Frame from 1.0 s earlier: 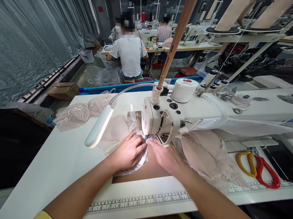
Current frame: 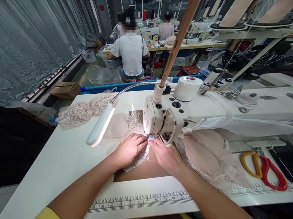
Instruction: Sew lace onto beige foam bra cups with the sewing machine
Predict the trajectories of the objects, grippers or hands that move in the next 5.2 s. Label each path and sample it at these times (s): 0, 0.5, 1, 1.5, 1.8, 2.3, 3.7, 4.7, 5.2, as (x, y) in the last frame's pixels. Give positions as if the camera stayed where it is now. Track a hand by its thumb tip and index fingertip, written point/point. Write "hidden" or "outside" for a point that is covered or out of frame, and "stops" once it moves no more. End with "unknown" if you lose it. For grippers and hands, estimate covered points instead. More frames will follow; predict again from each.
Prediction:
beige foam bra cup with lace: (135, 149) (135, 145) (134, 142) (133, 142) (133, 142) (133, 141) (133, 141) (131, 133) (129, 131)
left hand: (145, 148)/(150, 143) (144, 145)/(149, 139) (144, 151)/(149, 145) (146, 151)/(150, 144) (146, 150)/(149, 141) (146, 153)/(149, 145) (144, 156)/(150, 152) (144, 145)/(149, 142) (144, 143)/(147, 137)
right hand: (157, 146)/(148, 141) (156, 147)/(148, 142) (155, 149)/(146, 145) (157, 149)/(148, 144) (158, 148)/(148, 142) (158, 151)/(150, 149) (158, 154)/(149, 154) (160, 147)/(149, 141) (158, 147)/(148, 141)

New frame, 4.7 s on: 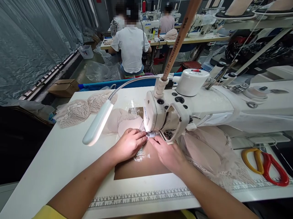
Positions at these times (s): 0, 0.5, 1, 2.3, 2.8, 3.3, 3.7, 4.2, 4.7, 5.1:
beige foam bra cup with lace: (131, 131) (129, 129) (132, 147) (131, 142) (128, 134) (123, 131) (132, 154) (138, 163) (137, 177) (137, 181)
small black thread snips: hidden hidden hidden hidden hidden hidden (168, 153) (176, 159) (156, 153) (151, 156)
left hand: (144, 143)/(149, 139) (144, 140)/(147, 134) (147, 150)/(145, 149) (143, 147)/(149, 140) (138, 139)/(144, 133) (141, 139)/(142, 129) (141, 164)/(148, 163) (138, 149)/(137, 133) (141, 157)/(143, 155) (141, 161)/(146, 157)
right hand: (161, 144)/(149, 138) (159, 144)/(148, 138) (160, 144)/(151, 139) (157, 151)/(151, 148) (157, 145)/(148, 138) (166, 150)/(161, 146) (182, 160)/(168, 151) (177, 161)/(166, 153) (151, 155)/(145, 145) (147, 159)/(141, 153)

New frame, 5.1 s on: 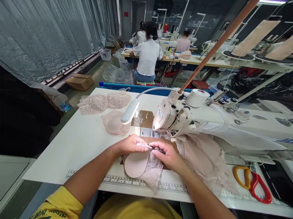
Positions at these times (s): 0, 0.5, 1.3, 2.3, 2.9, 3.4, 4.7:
beige foam bra cup with lace: (142, 165) (142, 168) (142, 170) (146, 170) (147, 170) (141, 171) (143, 173)
beige foam bra cup with lace: (116, 123) (116, 123) (116, 123) (116, 123) (116, 123) (116, 123) (124, 134)
small black thread snips: (157, 149) (156, 150) (156, 151) (157, 150) (159, 152) (157, 151) (144, 168)
left hand: (149, 150)/(151, 150) (150, 152)/(143, 156) (149, 153)/(141, 154) (137, 152)/(142, 146) (134, 151)/(132, 149) (145, 150)/(137, 156) (130, 133)/(130, 127)
right hand: (153, 150)/(148, 146) (152, 152)/(147, 148) (151, 153)/(147, 149) (151, 151)/(152, 154) (153, 154)/(154, 155) (153, 151)/(150, 149) (152, 167)/(147, 168)

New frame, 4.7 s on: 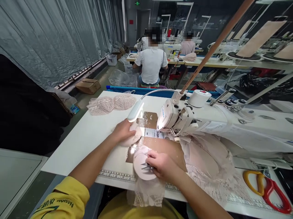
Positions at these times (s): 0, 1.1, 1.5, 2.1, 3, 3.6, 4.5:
beige foam bra cup with lace: (147, 171) (164, 173) (164, 173) (164, 173) (165, 176) (165, 174) (165, 174)
beige foam bra cup with lace: (129, 133) (129, 156) (131, 154) (132, 155) (137, 155) (133, 152) (136, 154)
small black thread snips: (148, 167) (154, 142) (153, 145) (150, 145) (154, 143) stops
left hand: (135, 132)/(135, 127) (146, 146)/(144, 147) (146, 145)/(144, 148) (146, 149)/(146, 150) (144, 145)/(143, 146) (143, 142)/(142, 143) (146, 147)/(146, 148)
right hand: (157, 166)/(152, 166) (149, 142)/(147, 141) (150, 146)/(147, 143) (146, 146)/(146, 141) (148, 140)/(151, 145) (148, 146)/(147, 145) (151, 142)/(147, 138)

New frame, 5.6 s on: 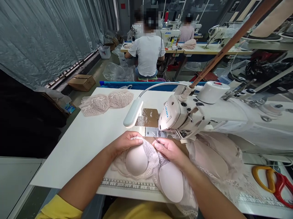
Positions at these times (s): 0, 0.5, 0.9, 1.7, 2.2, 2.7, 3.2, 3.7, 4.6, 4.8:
beige foam bra cup with lace: (171, 182) (171, 181) (171, 183) (171, 182) (167, 170) (118, 98) (123, 98) stops
beige foam bra cup with lace: (136, 161) (136, 164) (136, 165) (136, 168) (124, 179) (87, 103) (97, 106) stops
small black thread snips: (159, 143) (159, 146) (154, 147) (158, 143) (182, 160) (118, 105) (183, 159) (232, 153) (242, 169) (229, 155)
left hand: (144, 141)/(143, 142) (148, 148)/(146, 146) (149, 147)/(150, 147) (147, 150)/(148, 149) (124, 160)/(130, 161) (89, 95)/(93, 91) (104, 100)/(104, 97) (111, 103)/(108, 93) (208, 151)/(206, 150) (214, 166)/(209, 166)
right hand: (154, 144)/(154, 148) (152, 149)/(152, 149) (152, 147)/(147, 144) (157, 145)/(154, 143) (170, 158)/(172, 164) (117, 104)/(113, 103) (181, 158)/(175, 156) (233, 152)/(230, 149) (246, 171)/(233, 157) (232, 158)/(220, 146)

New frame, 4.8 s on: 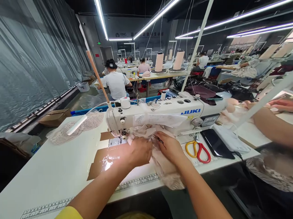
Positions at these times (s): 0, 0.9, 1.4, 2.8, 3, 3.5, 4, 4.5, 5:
small black thread snips: (159, 140) (139, 161) (96, 174) (143, 158) stops
beige foam cup with loose lace: hidden (77, 190) (80, 202) (57, 165) (60, 161) stops
beige foam cup with loose lace: hidden hidden hidden (102, 178) (85, 210) (93, 204) (104, 198) (102, 186) (100, 175)
left hand: (150, 151)/(149, 152) (70, 168)/(76, 162) (81, 187)/(91, 175) (71, 180)/(74, 168) outside/(94, 195) outside/(95, 201) (89, 218)/(98, 208) (91, 190)/(97, 186) (100, 198)/(102, 185)
right hand: (159, 142)/(153, 136) (128, 164)/(126, 159) (81, 178)/(91, 187) (107, 199)/(109, 204) (95, 206)/(87, 206) (101, 201)/(102, 205) (105, 190)/(111, 175) (111, 173)/(115, 182) (109, 165)/(114, 171)

